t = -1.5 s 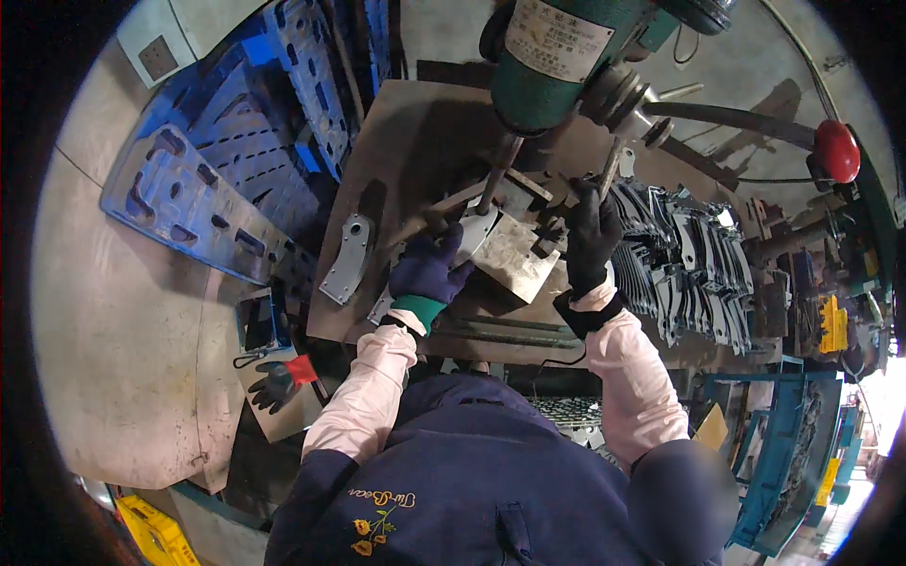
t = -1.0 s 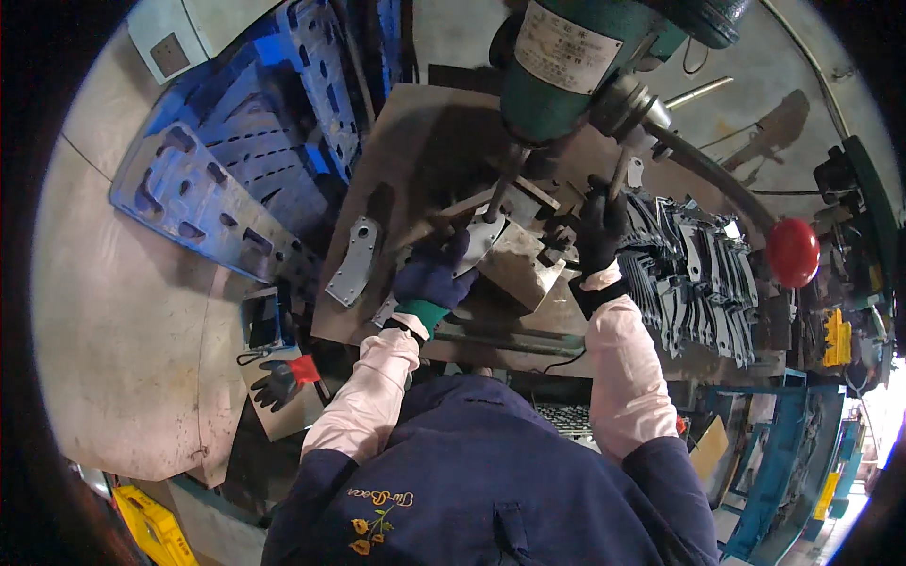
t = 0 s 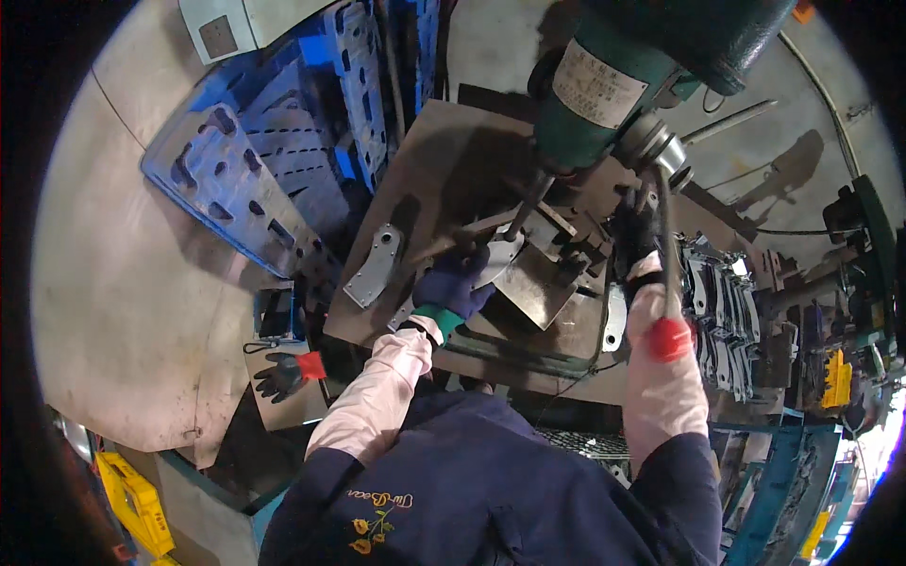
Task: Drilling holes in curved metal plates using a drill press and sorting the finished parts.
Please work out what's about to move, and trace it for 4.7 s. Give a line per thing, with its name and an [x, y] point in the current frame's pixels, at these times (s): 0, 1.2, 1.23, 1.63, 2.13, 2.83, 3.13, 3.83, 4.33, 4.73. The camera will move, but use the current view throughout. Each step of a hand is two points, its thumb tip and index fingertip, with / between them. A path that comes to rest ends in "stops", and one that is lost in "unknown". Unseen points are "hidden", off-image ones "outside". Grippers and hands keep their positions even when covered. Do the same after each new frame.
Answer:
curved metal plate: [498, 255] [427, 288] [424, 291] [415, 302] stops
curved metal plate: hidden hidden hidden hidden hidden hidden [643, 278] [660, 269] [568, 333] [492, 298]
left hand: [491, 288]/[488, 248] [423, 326]/[406, 291] [423, 326]/[406, 291] [400, 308]/[380, 283] [362, 335]/[344, 316] [408, 337]/[381, 299] [409, 337]/[383, 295] [422, 330]/[392, 294] [543, 377]/[550, 311] [486, 334]/[474, 284]
right hand: [643, 196]/[634, 185] [730, 170]/[698, 165] [728, 166]/[698, 172] [717, 202]/[676, 193] [726, 351]/[737, 352] [672, 327]/[689, 311] [651, 279]/[660, 263] [695, 270]/[690, 265] [606, 322]/[600, 311] [677, 240]/[635, 247]

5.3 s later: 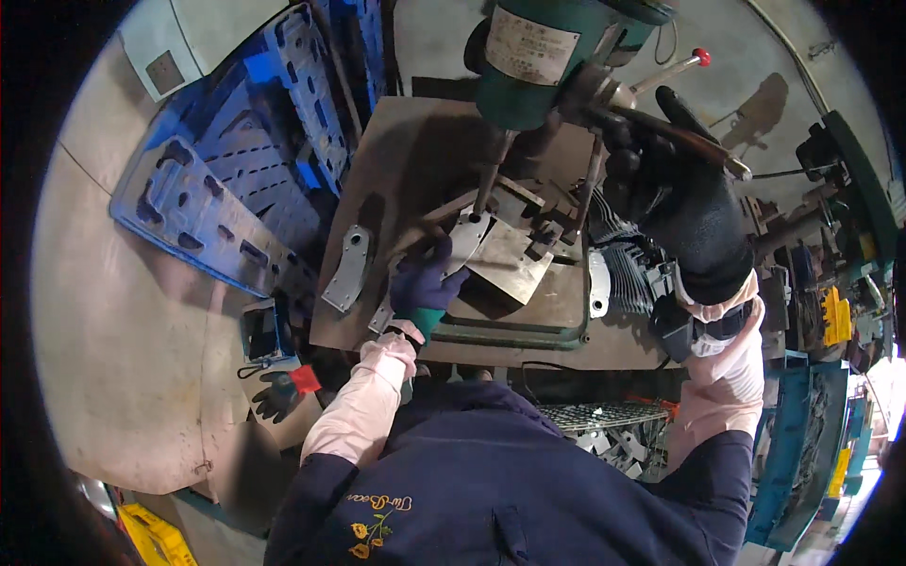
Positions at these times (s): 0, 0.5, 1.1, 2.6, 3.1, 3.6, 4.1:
right hand: [663, 121]/[615, 114] [674, 112]/[642, 105] [671, 114]/[641, 95] [576, 185]/[558, 193] [577, 181]/[566, 179] [580, 173]/[573, 167] [602, 131]/[628, 110]

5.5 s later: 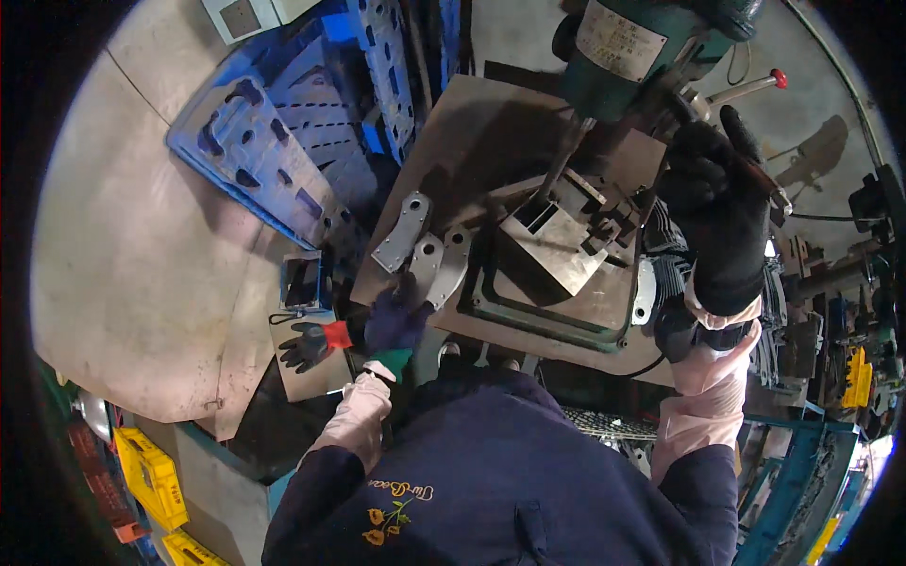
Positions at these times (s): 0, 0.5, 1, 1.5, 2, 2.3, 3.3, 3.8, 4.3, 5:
curved metal plate: [423, 267] [452, 262] [440, 271] stops
curved metal plate: hidden hidden hidden hidden [658, 229] [684, 250] [522, 239] [528, 220] stops
left hand: [429, 310]/[410, 276] [457, 295]/[435, 260] [433, 284]/[407, 259] [411, 317]/[397, 292] [430, 310]/[420, 284] [474, 302]/[466, 271] [513, 277]/[505, 238] [517, 254]/[513, 215] stops
right hand: [730, 120]/[715, 138] [741, 127]/[703, 92] [720, 167]/[695, 160] [666, 242]/[677, 230] [677, 239]/[677, 232] [713, 247]/[709, 242] [784, 146]/[728, 141] [755, 127]/[712, 115] [646, 209]/[628, 193] [627, 198]/[612, 209]

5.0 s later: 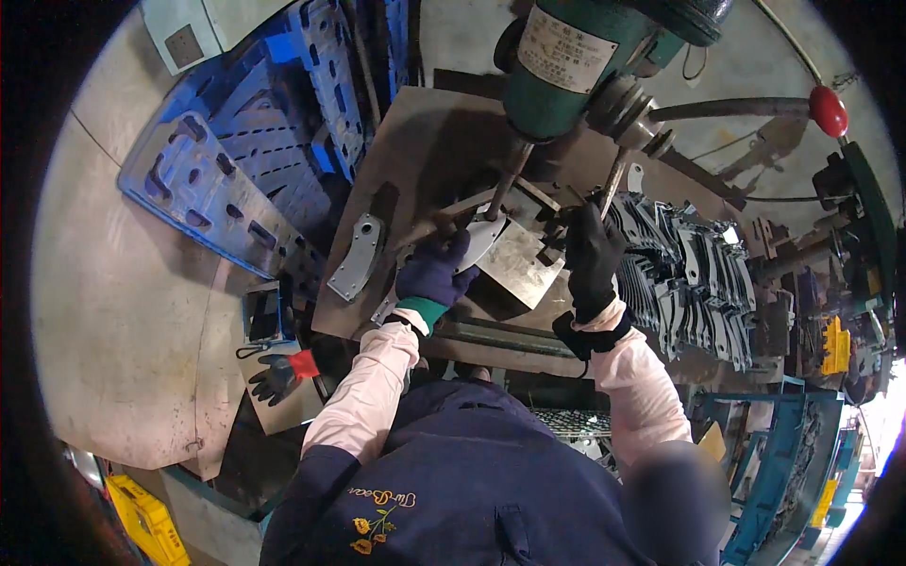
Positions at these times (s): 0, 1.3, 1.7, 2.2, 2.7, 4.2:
curved metal plate: [480, 239] [480, 240] [468, 243] [482, 238] [477, 241] [361, 250]
left hand: [468, 272]/[462, 229] [471, 274]/[465, 233] [463, 276]/[452, 238] [476, 270]/[466, 234] [471, 271]/[461, 234] [373, 283]/[345, 253]
right hand: [579, 209]/[565, 220] [593, 193]/[585, 185] [594, 156]/[585, 157] [619, 156]/[633, 147] [575, 211]/[548, 213] [721, 134]/[663, 138]

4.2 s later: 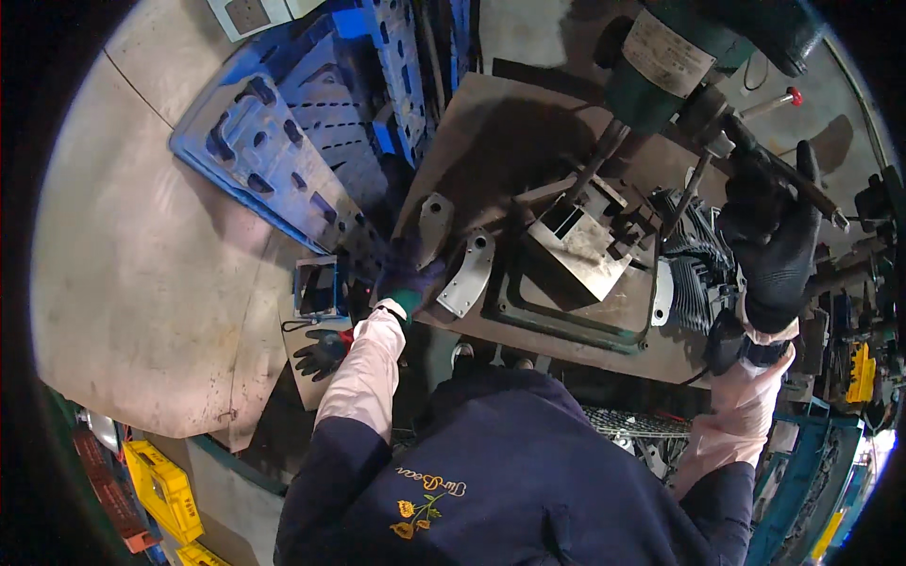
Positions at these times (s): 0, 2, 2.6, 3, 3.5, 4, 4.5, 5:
curved metal plate: hidden [602, 314] [546, 238] [550, 227] stops
left hand: [438, 264]/[410, 232] [576, 353]/[577, 299] [541, 271]/[532, 238] [541, 260]/[539, 223] stops
right hand: [793, 154]/[748, 151] [651, 281]/[634, 276] [788, 150]/[762, 138] [786, 148]/[764, 133] [707, 207]/[694, 208] [664, 215]/[647, 207] [664, 204]/[652, 199] [666, 196]/[658, 187]

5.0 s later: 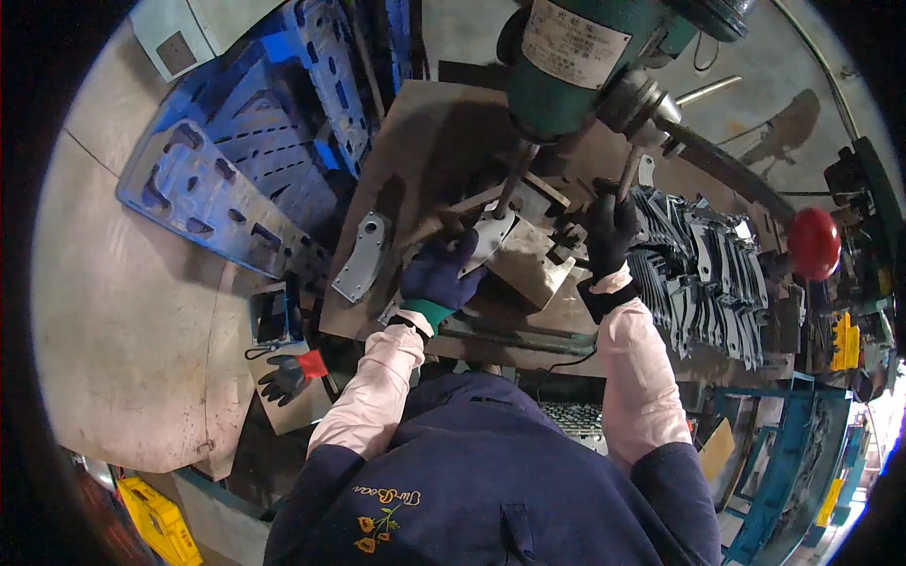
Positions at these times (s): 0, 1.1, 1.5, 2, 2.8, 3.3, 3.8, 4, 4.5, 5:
curved metal plate: [488, 239] [485, 238] [487, 234] [485, 239] [367, 250] [372, 247] [363, 251] stops
curved metal plate: hidden hidden hidden hidden hidden hidden hidden hidden [648, 269] [552, 313]
left hand: [478, 273]/[477, 232] [480, 274]/[469, 237] [480, 272]/[470, 234] [472, 276]/[466, 239] [369, 286]/[350, 257] [377, 276]/[355, 258] [349, 292]/[322, 270] [358, 304]/[331, 280] [481, 328]/[469, 281] [531, 358]/[536, 297]
right hand: [604, 193]/[596, 184] [642, 130]/[668, 117] [599, 184]/[592, 175] [700, 192]/[653, 145] [732, 123]/[711, 135] [696, 167]/[663, 160] [624, 241]/[634, 222] [620, 231]/[625, 225] [685, 253]/[675, 255] [589, 295]/[580, 279]

